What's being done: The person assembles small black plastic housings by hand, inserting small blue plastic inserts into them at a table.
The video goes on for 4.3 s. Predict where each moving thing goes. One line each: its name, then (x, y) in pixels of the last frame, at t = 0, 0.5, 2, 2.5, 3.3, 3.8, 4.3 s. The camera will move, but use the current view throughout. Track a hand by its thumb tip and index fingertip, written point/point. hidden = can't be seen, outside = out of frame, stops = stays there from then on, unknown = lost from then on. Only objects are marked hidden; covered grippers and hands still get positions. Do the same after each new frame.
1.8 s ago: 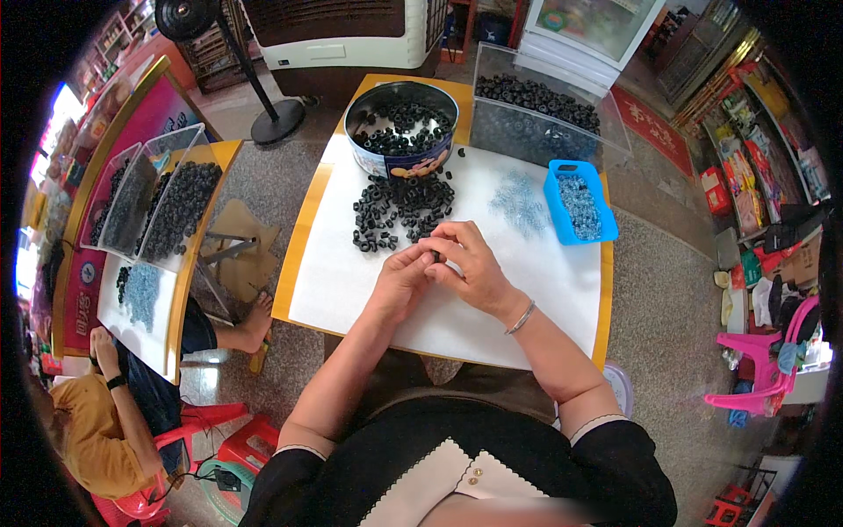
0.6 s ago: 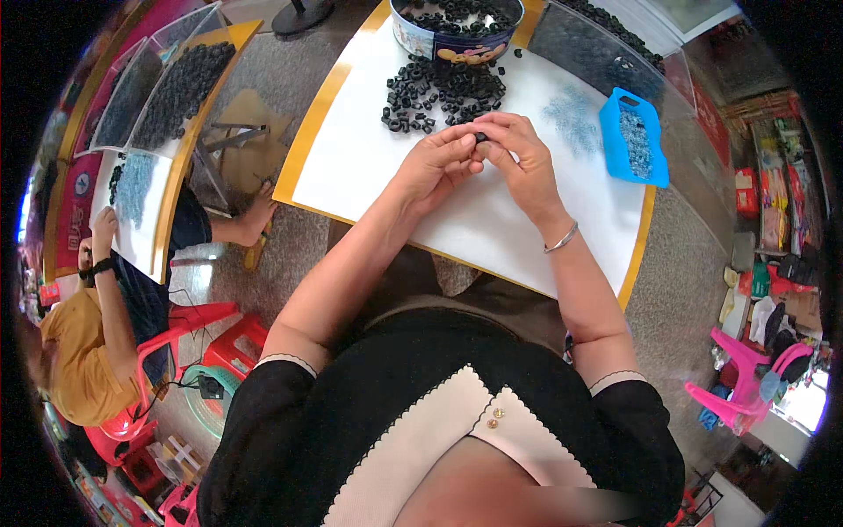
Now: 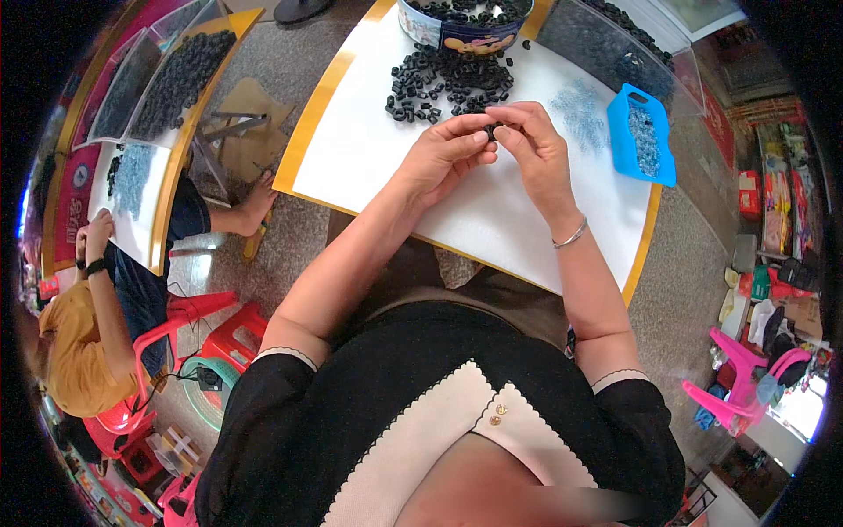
left hand: (481, 133)/(491, 122) (479, 128)/(486, 117) (480, 130)/(488, 121) (468, 118)/(484, 116) (478, 127)/(492, 128) stops

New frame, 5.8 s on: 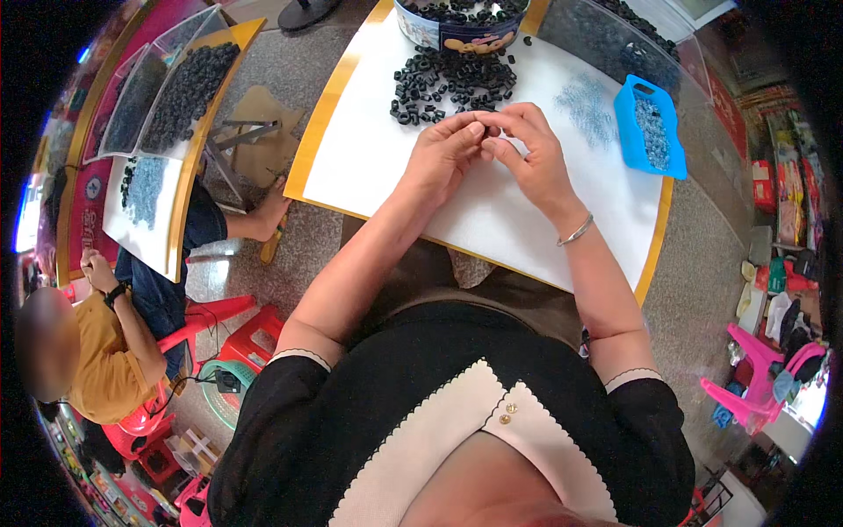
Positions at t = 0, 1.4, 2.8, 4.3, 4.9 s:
small black plastic housing assembly: (490, 132) (459, 172) hidden hidden hidden
left hand: (479, 124)/(494, 119) (429, 159)/(474, 174) (474, 166)/(482, 170) (472, 173)/(480, 177) (459, 148)/(472, 148)
right hand: (495, 139)/(487, 122) (487, 179)/(479, 154) outside (479, 65)/(485, 61) (484, 108)/(482, 94)

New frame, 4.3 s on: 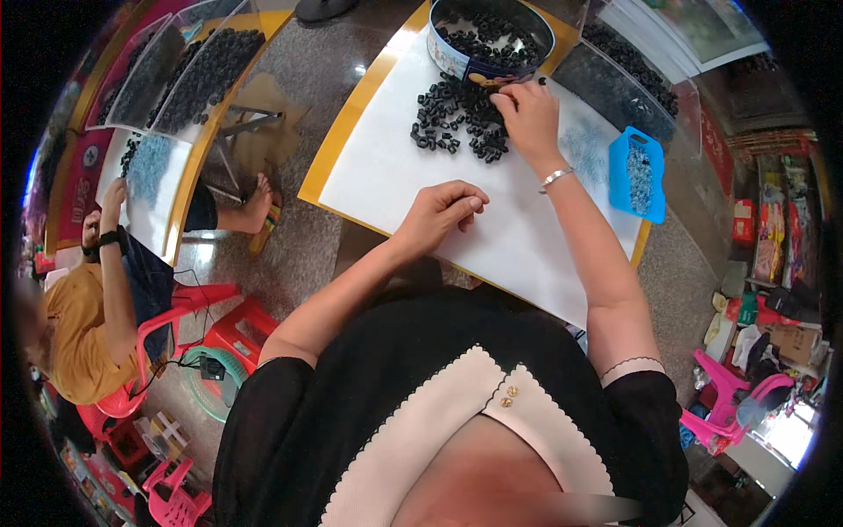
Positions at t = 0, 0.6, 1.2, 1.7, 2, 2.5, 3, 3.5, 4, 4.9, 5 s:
small black plastic housing: hidden (497, 132) (487, 167) (474, 186) (479, 191) (480, 192) (479, 193) (483, 194) (482, 194) (492, 193) (492, 195)
tiny translucent blue insert: hidden hidden hidden hidden hidden hidden (566, 184) (560, 193) (556, 194) (497, 195) hidden
left hand: (478, 201)/(483, 205) (470, 178)/(480, 179) (474, 162)/(492, 155) (463, 179)/(478, 176) (473, 184)/(485, 181) (473, 186)/(486, 182) (472, 186)/(488, 183) (475, 188)/(489, 185) (477, 188)/(489, 186) (486, 192)/(496, 187) (486, 196)/(496, 192)
right hand: (496, 100)/(502, 96) (498, 145)/(498, 132) (526, 189)/(524, 177) (580, 223)/(585, 211) (575, 204)/(587, 189) (577, 203)/(580, 198) (570, 188)/(574, 187) (563, 197)/(568, 190) (560, 202)/(557, 193) (501, 200)/(503, 192) (499, 200)/(503, 194)

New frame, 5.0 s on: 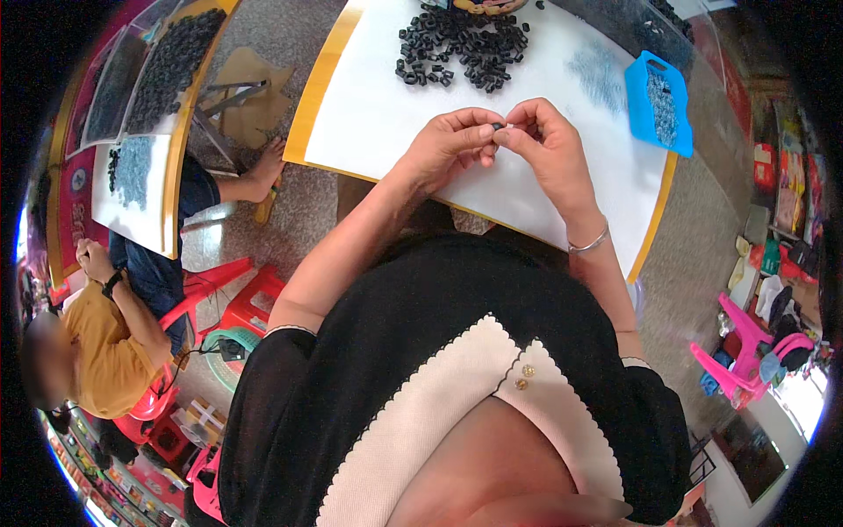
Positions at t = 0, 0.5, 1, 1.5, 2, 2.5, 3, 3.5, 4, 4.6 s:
small black plastic housing: (497, 126) (464, 116) (464, 113) (464, 114) (466, 112) (468, 113) (472, 120) stops
small black plastic plug: hidden (502, 82) (507, 95) (503, 101) (484, 108) (478, 113) (476, 121) stops
left hand: (490, 127)/(501, 123) (452, 113)/(467, 104) (452, 111)/(468, 105) (453, 111)/(468, 103) (454, 112)/(469, 103) (459, 112)/(471, 104) (466, 118)/(476, 112) (469, 123)/(478, 116) stops
right hand: (505, 131)/(509, 124) (504, 88)/(506, 79) (512, 101)/(510, 87) (503, 109)/(498, 90) (494, 113)/(487, 99) (488, 119)/(483, 107) (486, 126)/(485, 116) (487, 134)/(488, 121) (480, 134)/(484, 120) (478, 132)/(484, 124)

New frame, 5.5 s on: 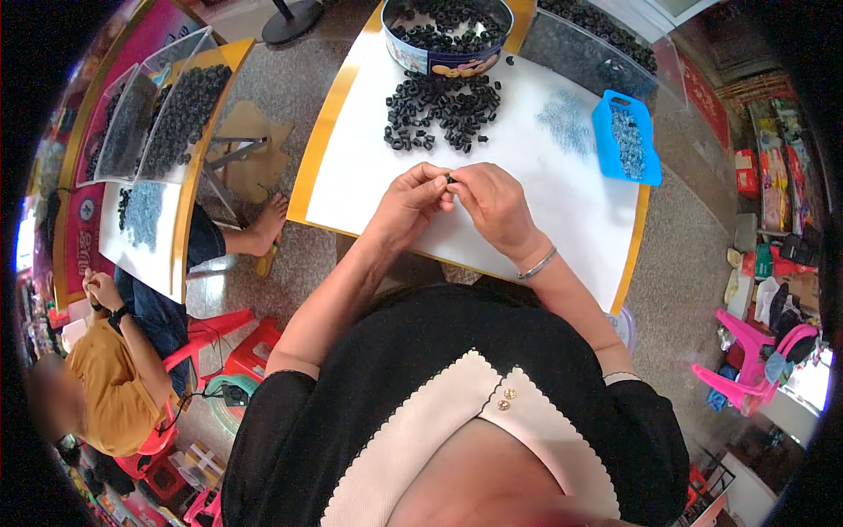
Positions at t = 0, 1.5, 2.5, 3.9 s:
small black plastic plug: (453, 182) (456, 175) (476, 167) (460, 170)
left hand: (442, 177)/(448, 177) (446, 169)/(456, 171) (433, 166)/(446, 158) (439, 166)/(450, 160)
right hand: (457, 187)/(460, 179) (459, 183)/(455, 167) (484, 167)/(472, 162) (468, 175)/(464, 166)

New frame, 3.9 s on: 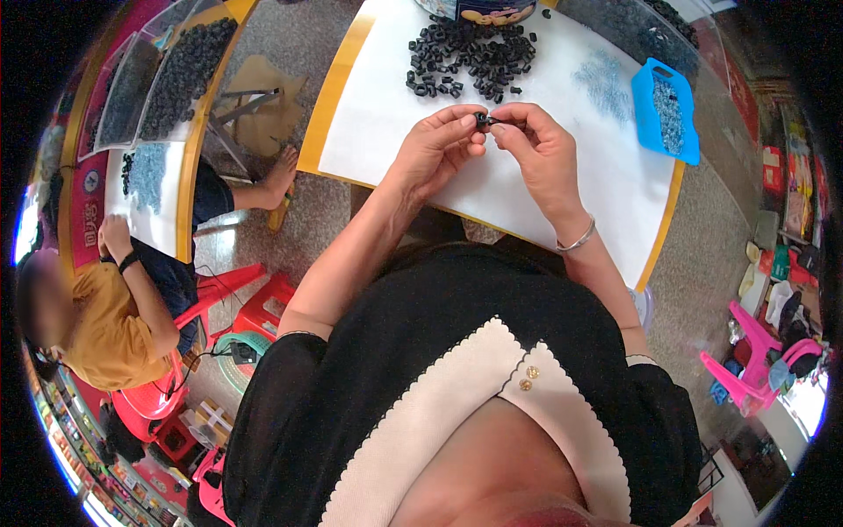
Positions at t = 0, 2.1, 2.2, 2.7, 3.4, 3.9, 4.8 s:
small black plastic housing: (481, 120) (487, 128) (486, 128) (507, 101) hidden hidden hidden
left hand: (468, 116)/(479, 110) (477, 119)/(493, 121) (478, 116)/(493, 124) (452, 107)/(492, 127) (474, 111)/(498, 121) (471, 117)/(493, 121) (470, 117)/(493, 124)
right hand: (500, 128)/(495, 117) (504, 134)/(504, 128) (501, 134)/(502, 123) (509, 112)/(507, 96) (533, 63)/(532, 58) (552, 91)/(551, 87) (570, 87)/(570, 82)

